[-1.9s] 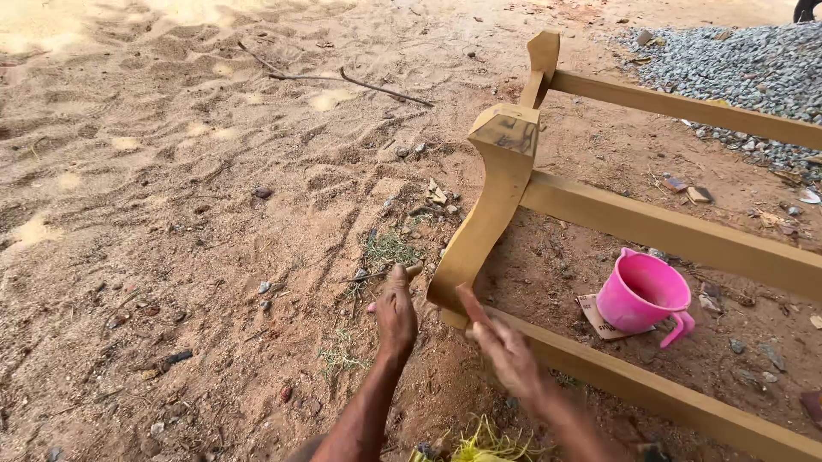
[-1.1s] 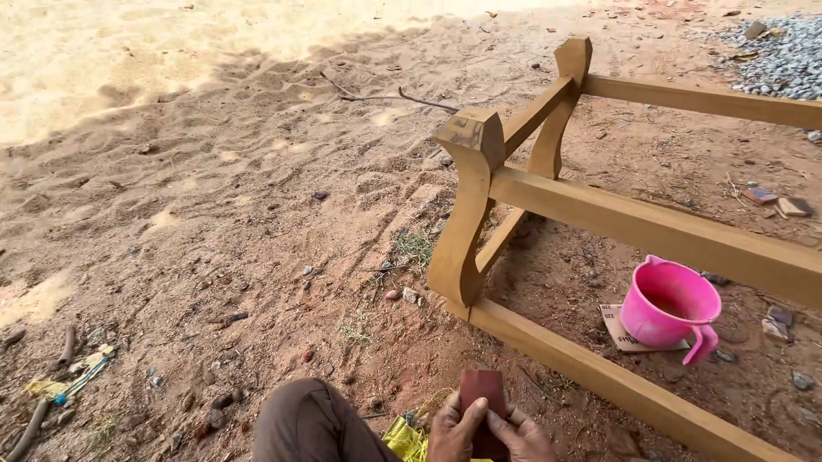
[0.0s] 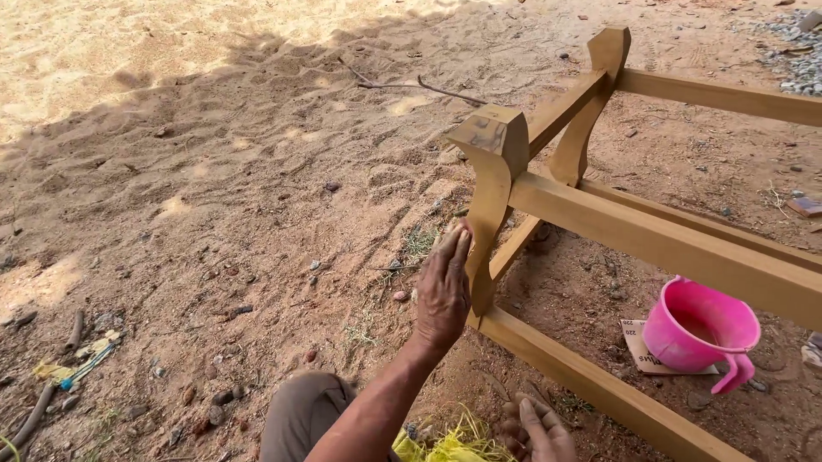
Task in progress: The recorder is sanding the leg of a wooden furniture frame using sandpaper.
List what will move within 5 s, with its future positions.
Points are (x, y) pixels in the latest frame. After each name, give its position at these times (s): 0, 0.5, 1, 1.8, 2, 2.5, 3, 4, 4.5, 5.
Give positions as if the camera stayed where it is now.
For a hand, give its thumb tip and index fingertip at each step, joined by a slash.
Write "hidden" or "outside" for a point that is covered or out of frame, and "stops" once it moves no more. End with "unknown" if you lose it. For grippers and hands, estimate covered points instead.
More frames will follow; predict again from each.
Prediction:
reddish-brown sandpaper: (460, 237) (466, 245) (459, 270) (488, 235) (459, 273) (461, 271) (478, 255) (467, 274) (459, 301) (462, 295)
left hand: (452, 260)/(461, 230) (464, 264)/(483, 235) (462, 287)/(474, 261) (486, 252)/(514, 227) (459, 283)/(483, 264) (458, 278)/(489, 263) (476, 270)/(506, 252) (463, 287)/(482, 261) (450, 314)/(473, 289) (460, 307)/(479, 278)
right hand: (523, 405)/(515, 402) (530, 398)/(515, 402) (536, 400)/(521, 406) (575, 226)/(628, 207) (530, 215)/(570, 185) (519, 214)/(553, 204) (523, 221)/(562, 201) (533, 230)/(572, 195) (528, 229)/(569, 199) (532, 227)/(569, 203)

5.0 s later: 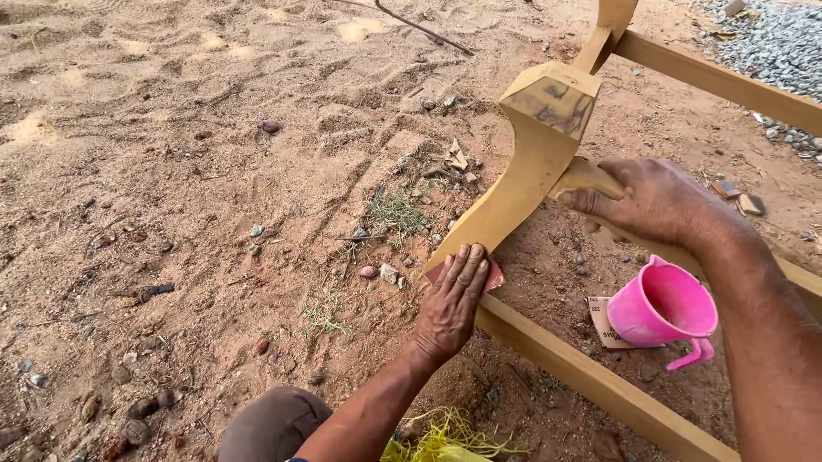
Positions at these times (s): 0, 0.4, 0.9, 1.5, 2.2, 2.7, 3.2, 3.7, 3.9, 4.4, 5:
reddish-brown sandpaper: (465, 273) (464, 275) (493, 258) (495, 244) (496, 245) (490, 229) (476, 245) (449, 267) (488, 248) (500, 216) (459, 236)
left hand: (461, 286)/(488, 255) (460, 291)/(485, 256) (485, 268)/(511, 237) (483, 259)/(510, 219) (500, 257)/(511, 221) (496, 252)/(495, 219) (482, 257)/(487, 225) (442, 279)/(458, 250) (469, 256)/(499, 226) (498, 231)/(528, 204) (440, 251)/(489, 239)
right hand: (573, 204)/(601, 174) (572, 204)/(607, 172) (568, 203)/(593, 186) (573, 202)/(594, 186) (577, 202)/(614, 174) (579, 202)/(614, 198) (574, 206)/(612, 184) (566, 197)/(592, 189) (569, 203)/(592, 189) (568, 196)/(592, 157) (561, 196)/(595, 168)

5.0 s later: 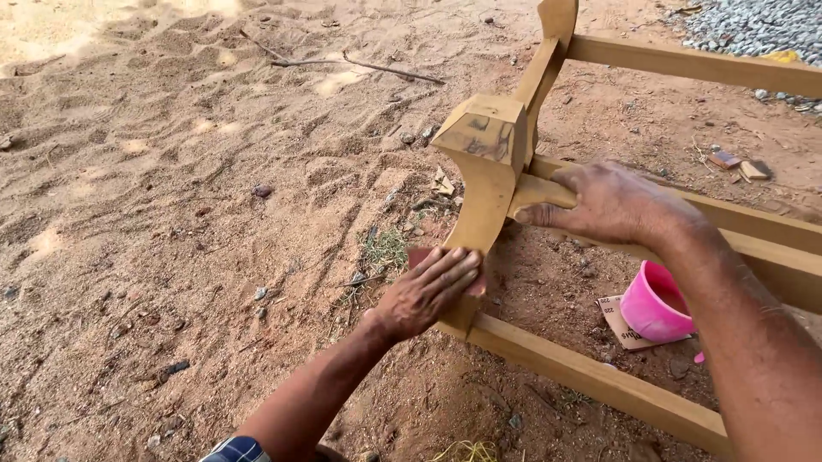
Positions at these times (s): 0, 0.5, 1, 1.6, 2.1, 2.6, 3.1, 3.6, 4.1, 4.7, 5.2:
reddish-brown sandpaper: (446, 269) (424, 288) (426, 298) (424, 306) (425, 313) (428, 290) (424, 342) (524, 427) (530, 389) (484, 350) (453, 308)
left hand: (432, 287)/(475, 268) (421, 301)/(457, 293) (415, 307)/(457, 302) (415, 324)/(452, 313) (415, 323)/(457, 315) (409, 301)/(461, 298) (403, 340)/(417, 325) (499, 425)/(502, 414) (523, 396)/(529, 399) (473, 314)/(467, 318) (436, 275)/(434, 274)
right hand: (527, 218)/(561, 180) (532, 209)/(553, 198) (529, 215)/(556, 189) (526, 216)/(553, 188) (523, 217)/(545, 198) (535, 204)/(555, 185) (548, 213)/(575, 193) (527, 450)/(514, 419) (539, 416)/(544, 386) (493, 331)/(498, 316) (457, 276)/(464, 269)

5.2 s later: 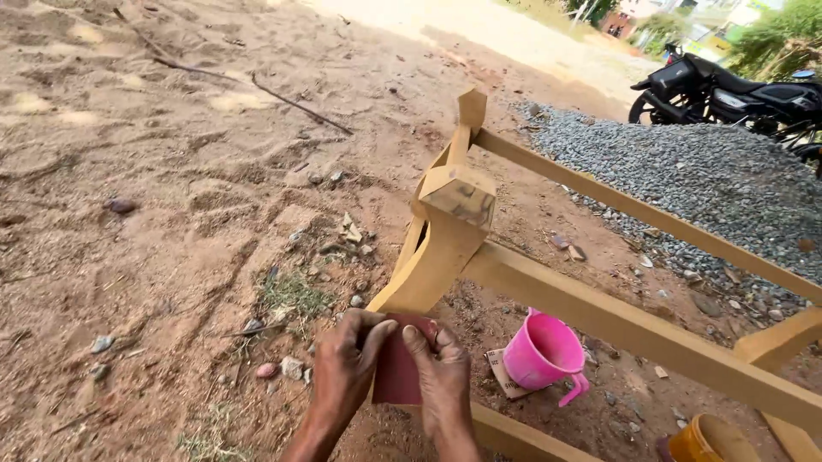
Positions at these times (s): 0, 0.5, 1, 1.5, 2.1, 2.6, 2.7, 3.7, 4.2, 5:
reddish-brown sandpaper: (403, 362) (409, 362) (418, 326) (420, 307) (403, 334) (424, 300) (390, 343) (420, 297) (388, 347) (381, 354)
left hand: (388, 326)/(384, 325) (394, 324)/(383, 323) (366, 307)/(366, 295) (355, 303)/(369, 303) (351, 303)/(372, 304) (354, 304)/(374, 304) (351, 302)/(372, 302) (343, 304)/(369, 304) (343, 310)/(368, 307) (336, 300)/(366, 303)
right hand: (409, 329)/(413, 321) (406, 336)/(407, 324) (415, 305)/(432, 315) (427, 292)/(445, 305) (400, 325)/(420, 329) (425, 283)/(441, 296) (398, 320)/(417, 326) (419, 282)/(441, 309) (384, 332)/(404, 349) (374, 341)/(404, 360)

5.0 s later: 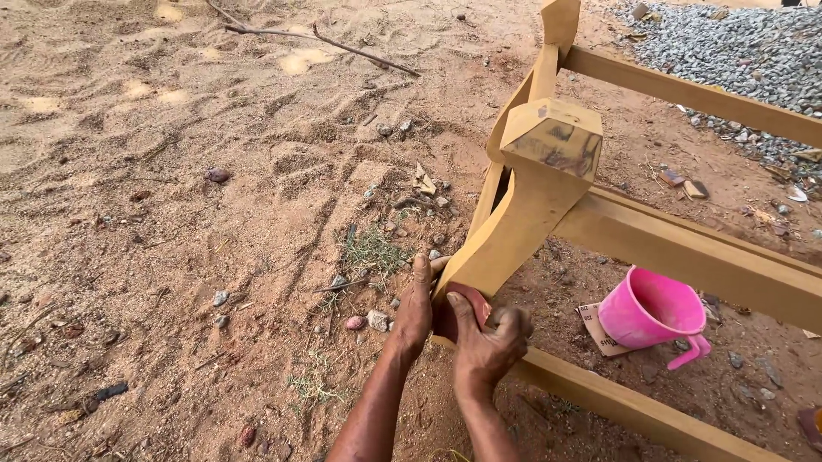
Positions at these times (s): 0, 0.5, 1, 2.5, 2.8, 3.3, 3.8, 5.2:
reddish-brown sandpaper: (461, 312) (504, 274) (512, 270) (512, 276) (531, 265) (498, 292) (472, 327) (518, 272)
left hand: (412, 260)/(444, 260) (420, 261)/(448, 262) (424, 265)/(450, 266) stops
right hand: (454, 299)/(485, 319) (487, 263)/(526, 289) (513, 251)/(537, 274) (519, 255)/(527, 270) (522, 249)/(531, 272) (498, 276)/(504, 278) (479, 298)/(485, 317) (515, 257)/(528, 273)

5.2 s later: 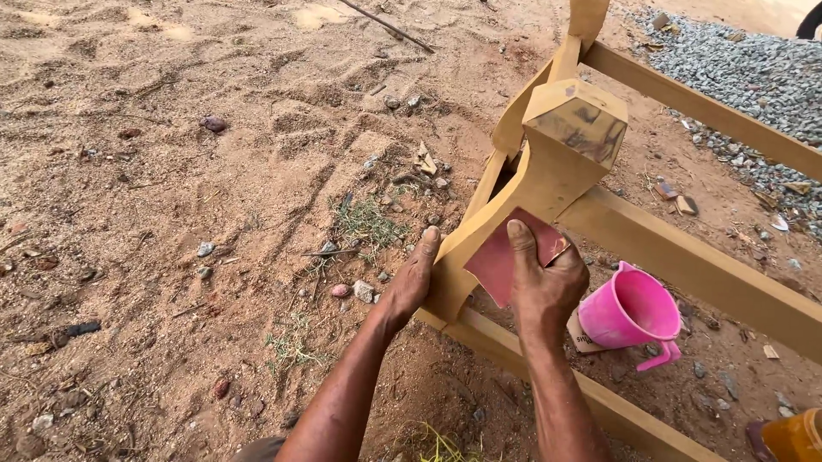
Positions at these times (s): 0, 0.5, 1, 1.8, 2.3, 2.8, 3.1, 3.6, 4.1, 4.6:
reddish-brown sandpaper: (514, 257) (499, 274) (461, 303) (450, 308) (447, 310) (487, 270) (450, 296) (468, 291) (501, 266) (517, 245)
left hand: (426, 240)/(433, 239) (429, 239)/(428, 235) (427, 238)/(429, 234) (425, 238)/(431, 234) (410, 232)/(446, 239) (415, 231)/(449, 240) (416, 229)/(451, 240) (413, 229)/(442, 237) stops
right hand: (514, 241)/(523, 260) (497, 255)/(513, 291) (475, 278)/(490, 313) (449, 292)/(457, 298) (446, 282)/(465, 303) (484, 238)/(518, 260) (451, 280)/(469, 287) (474, 272)/(495, 278) (496, 241)/(527, 269) (509, 232)/(535, 263)

